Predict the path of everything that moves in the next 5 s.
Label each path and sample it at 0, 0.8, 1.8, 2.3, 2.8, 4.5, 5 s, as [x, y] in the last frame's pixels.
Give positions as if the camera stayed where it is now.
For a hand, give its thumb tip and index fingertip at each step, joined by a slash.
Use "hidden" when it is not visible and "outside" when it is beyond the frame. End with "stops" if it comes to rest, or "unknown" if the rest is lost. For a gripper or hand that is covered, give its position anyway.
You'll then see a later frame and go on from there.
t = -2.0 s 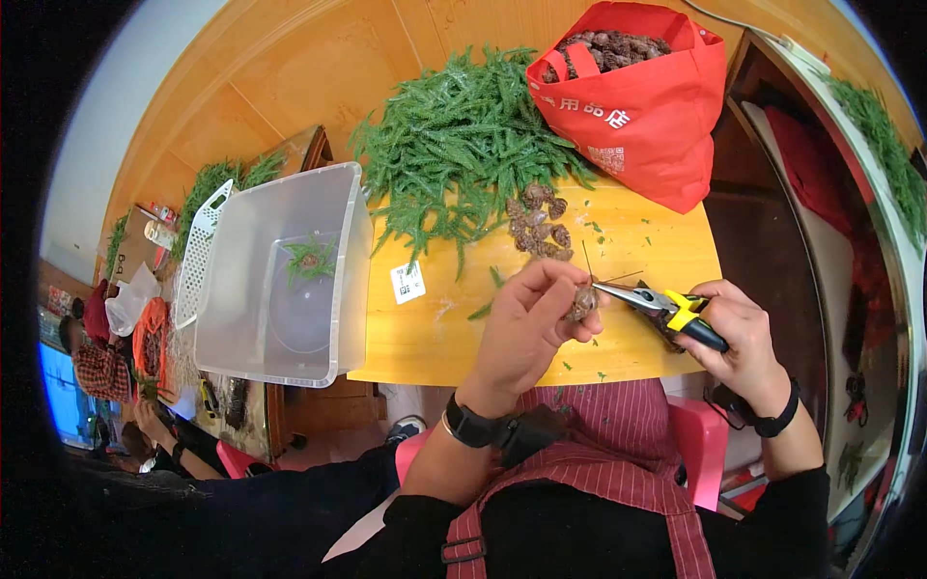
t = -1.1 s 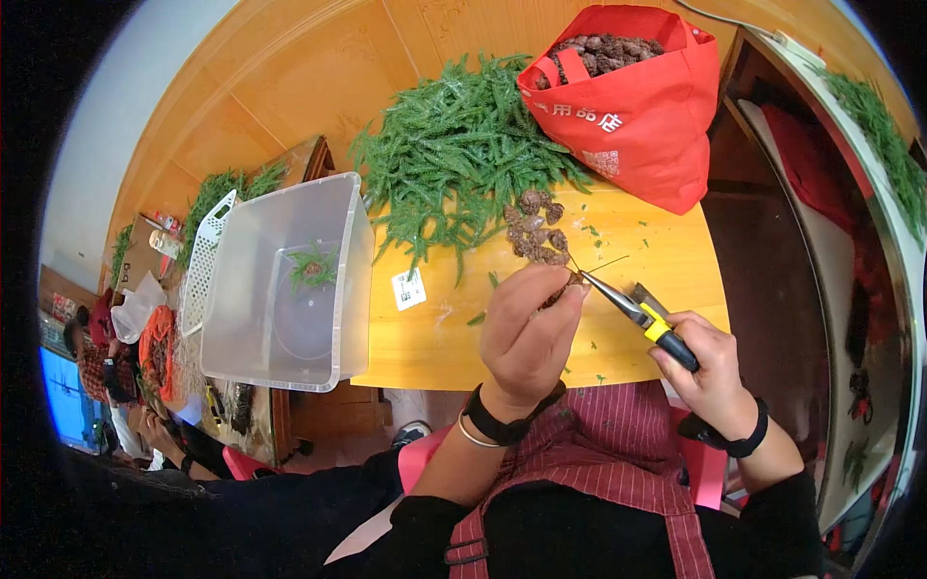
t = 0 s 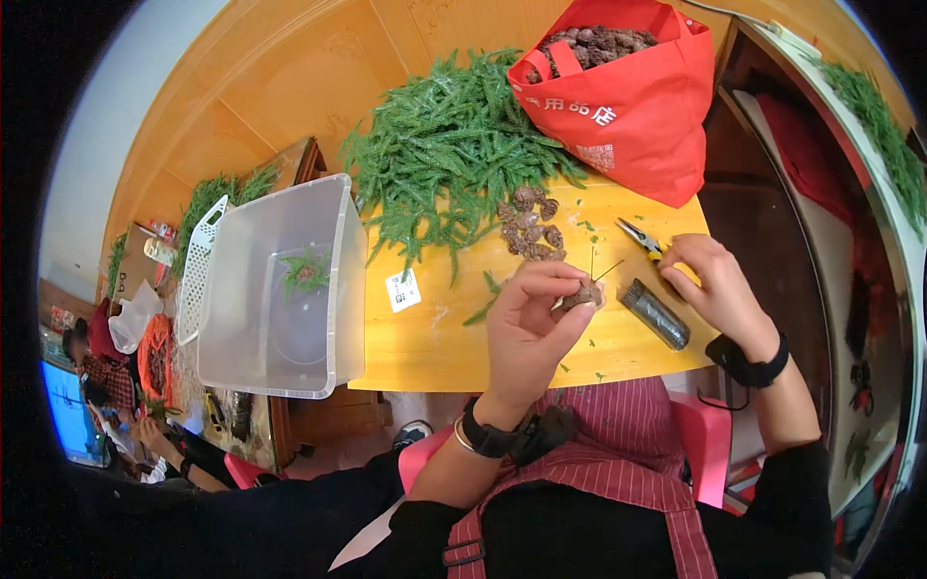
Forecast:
small pine cone with wire: [582, 297] [618, 304] [625, 275] [623, 325] [634, 314] [655, 310] [665, 303]
green artificial pine sprig: [491, 297] [491, 297] [536, 303] [575, 276] [591, 278] [627, 329] [601, 295]
left hand: [583, 314]/[568, 288] [611, 320]/[620, 318] [508, 295]/[512, 271] [554, 272]/[545, 258] [563, 277]/[558, 266] [587, 348]/[608, 323] [581, 309]/[573, 283]
right hand: [672, 276]/[672, 268] [616, 283]/[621, 289] [650, 251]/[645, 257] [640, 317]/[631, 316] [643, 288]/[638, 292] [654, 277]/[649, 291] [684, 273]/[664, 274]

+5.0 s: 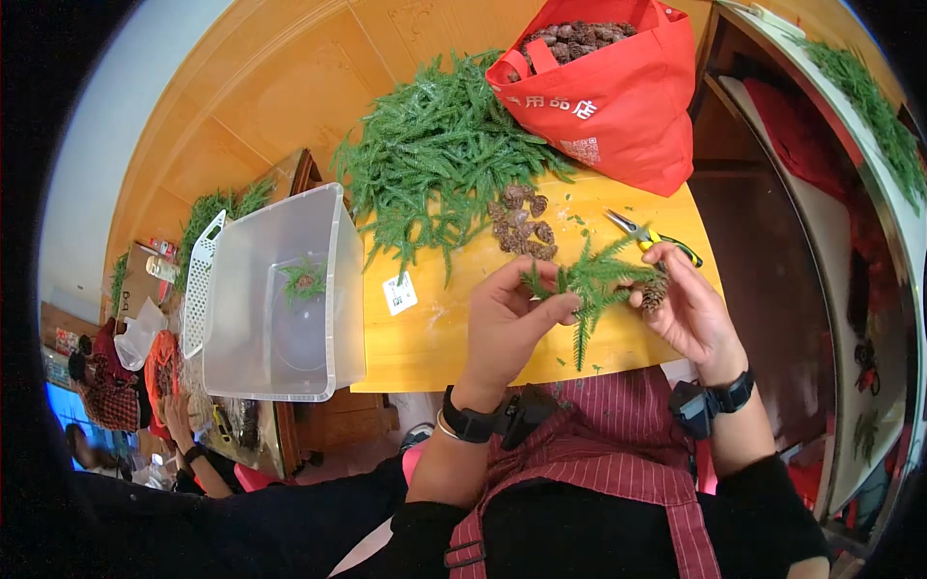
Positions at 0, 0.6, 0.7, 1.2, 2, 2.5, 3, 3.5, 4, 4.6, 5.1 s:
yellow and black needle-nose pliers: [650, 239] [650, 239] [650, 239] [650, 239] [650, 239] [650, 239] [650, 239] [650, 239] [650, 239] [652, 244] [685, 310]
small pine cone with wire: [653, 291] [622, 309] [615, 310] [608, 298] hidden hidden hidden hidden hidden hidden hidden
green artificial pine sprig: [587, 285] [591, 282] [590, 283] [600, 281] [605, 305] [606, 323] [611, 337] [617, 352] [594, 288] [594, 336] [590, 366]
left hand: [568, 300]/[559, 275] [575, 296]/[563, 274] [574, 296]/[561, 275] [582, 295]/[566, 290] [594, 325]/[583, 307] [594, 348]/[589, 330] [595, 361]/[594, 340] [600, 366]/[599, 350] [600, 321]/[596, 308] [569, 329]/[557, 310] [575, 361]/[564, 333]
right hand: [671, 259]/[650, 262] [626, 324]/[614, 305] [618, 322]/[613, 302] [603, 309]/[624, 277] [612, 315]/[645, 268] [628, 363]/[642, 272] [630, 355]/[614, 313] [627, 356]/[632, 331] [626, 304]/[633, 288] [666, 262]/[672, 247] [702, 343]/[712, 326]

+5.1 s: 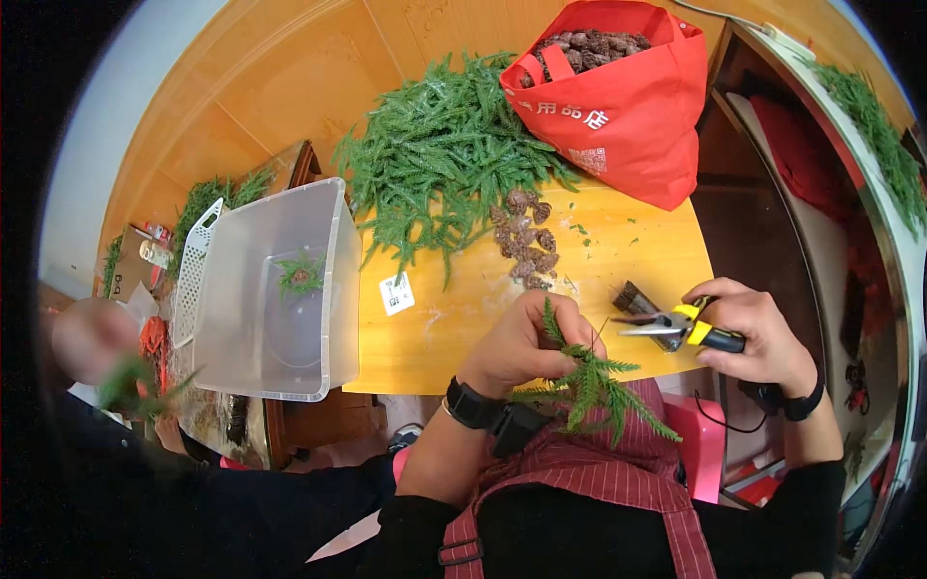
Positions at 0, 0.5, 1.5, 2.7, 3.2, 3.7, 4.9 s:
yellow and black needle-nose pliers: [687, 326] [679, 348] [681, 332] [679, 317] [676, 314] [671, 315] [674, 328]
green artificial pine sprig: [594, 379] [590, 402] [575, 343] [583, 322] [567, 310] [560, 316] [575, 353]
left hand: [579, 374]/[569, 345] [576, 393]/[570, 364] [576, 343]/[610, 262] [592, 320]/[585, 287] [590, 312]/[577, 290] [589, 314]/[576, 296] [587, 348]/[589, 326]
right hand: [703, 360]/[713, 343] [691, 372]/[711, 352] [693, 348]/[721, 336] [681, 346]/[698, 331] [677, 348]/[694, 331] [673, 350]/[692, 331] [679, 365]/[691, 348]

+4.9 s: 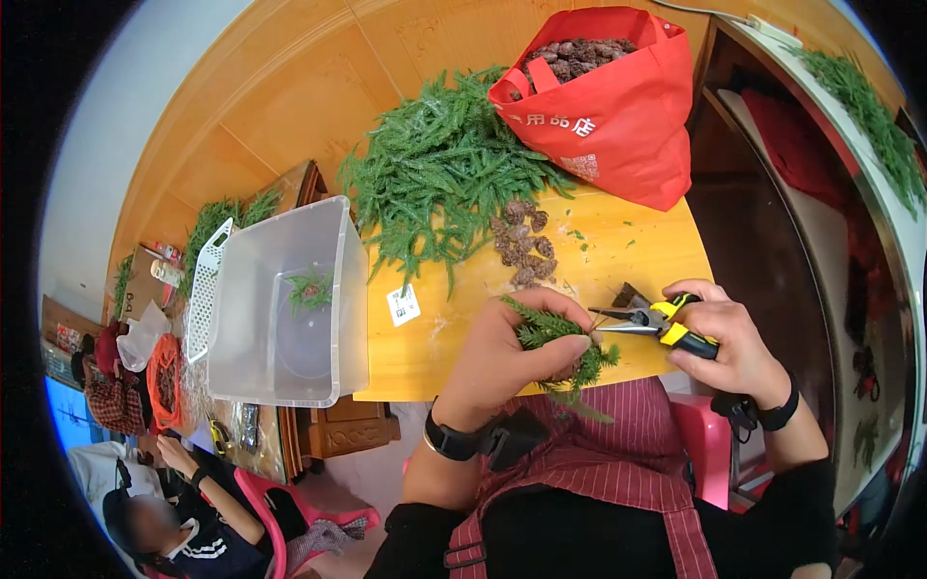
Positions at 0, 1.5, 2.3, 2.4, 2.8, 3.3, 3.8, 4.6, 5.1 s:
small pine cone with wire: [562, 371] hidden [543, 376] [544, 375] [540, 375] [535, 375] hidden hidden hidden
green artificial pine sprig: [568, 350] [536, 325] [554, 360] [553, 359] [539, 332] [549, 361] [534, 326] [541, 333] [544, 320]
left hand: [579, 345]/[580, 324] [572, 324]/[564, 314] [570, 350]/[572, 342] [573, 353]/[574, 342] [560, 315]/[559, 304] [561, 348]/[570, 332] [560, 316]/[560, 303] [561, 312]/[561, 300] [560, 326]/[552, 291]
right hand: [674, 359]/[685, 343] [668, 354]/[684, 340] [668, 366]/[677, 345] [666, 367]/[676, 346] [663, 360]/[684, 345] [661, 357]/[676, 339] [660, 352]/[673, 335] [652, 350]/[673, 335] [666, 351]/[683, 331]

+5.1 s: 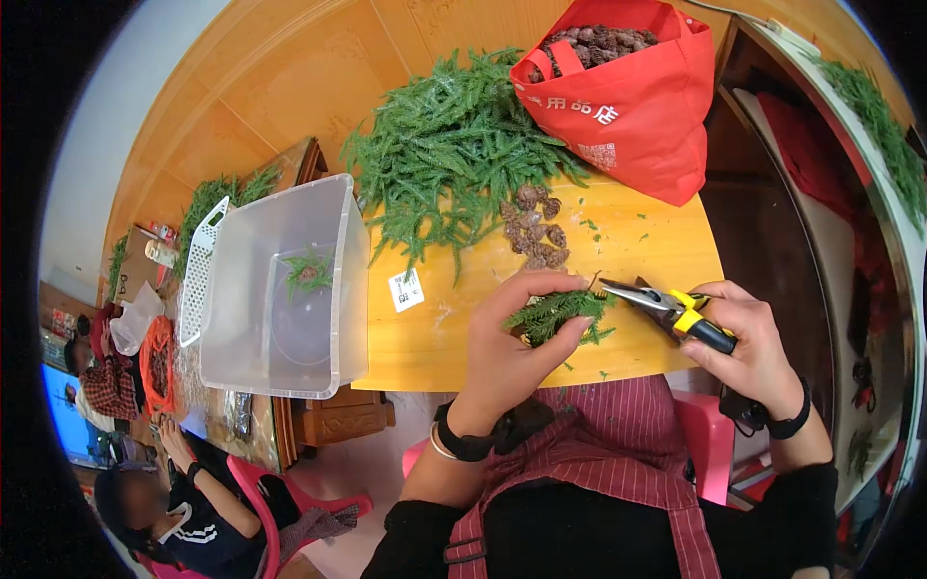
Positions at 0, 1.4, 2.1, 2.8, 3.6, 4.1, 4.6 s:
yellow and black needle-nose pliers: [679, 313] [672, 314] [677, 349] [685, 372] [670, 310] [667, 314] [672, 319]
green artificial pine sprig: [562, 314] [558, 316] [561, 324] [552, 346] [542, 327] [542, 330] [551, 334]
left hand: [578, 321]/[572, 284] [579, 327]/[573, 293] [580, 334]/[585, 306] [580, 357]/[578, 339] [569, 328]/[558, 308] [577, 342]/[568, 323] [580, 349]/[577, 328]
right hand: [682, 351]/[699, 331] [675, 355]/[702, 334] [700, 356]/[707, 374] [726, 380]/[717, 421] [685, 356]/[698, 320] [673, 351]/[698, 318] [674, 353]/[707, 325]

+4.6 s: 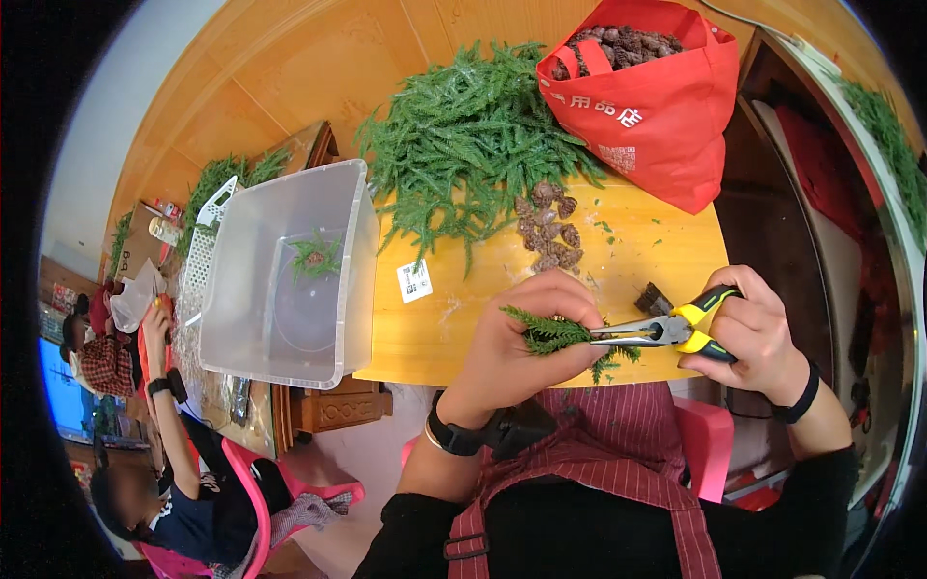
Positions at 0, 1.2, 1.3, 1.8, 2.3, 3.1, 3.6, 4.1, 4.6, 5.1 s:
yellow and black needle-nose pliers: [685, 329] [682, 333] [683, 335] [689, 334] [702, 324] [692, 335] [684, 326] [690, 249] [668, 247] [667, 251]
small pine cone with wire: hidden hidden hidden hidden hidden hidden hidden [556, 306] [557, 297] [598, 320]
green artificial pine sprig: [566, 337] [568, 353] [569, 355] [573, 350] [581, 338] [567, 352] [573, 331] [561, 292] [559, 282] [591, 303]
left hand: [594, 355]/[593, 333] [590, 375]/[592, 355] [591, 381]/[592, 361] [599, 371]/[600, 351] [595, 339]/[596, 318] [602, 362]/[592, 330] [591, 348]/[588, 310] [540, 292]/[543, 260] [540, 282]/[538, 250] [581, 329]/[572, 273]
right hand: [684, 363]/[718, 337] [687, 371]/[714, 338] [686, 373]/[713, 339] [688, 370]/[716, 333] [697, 364]/[725, 324] [689, 374]/[719, 342] [693, 377]/[705, 346] [699, 277]/[710, 271] [680, 281]/[688, 262] [622, 324]/[617, 286]

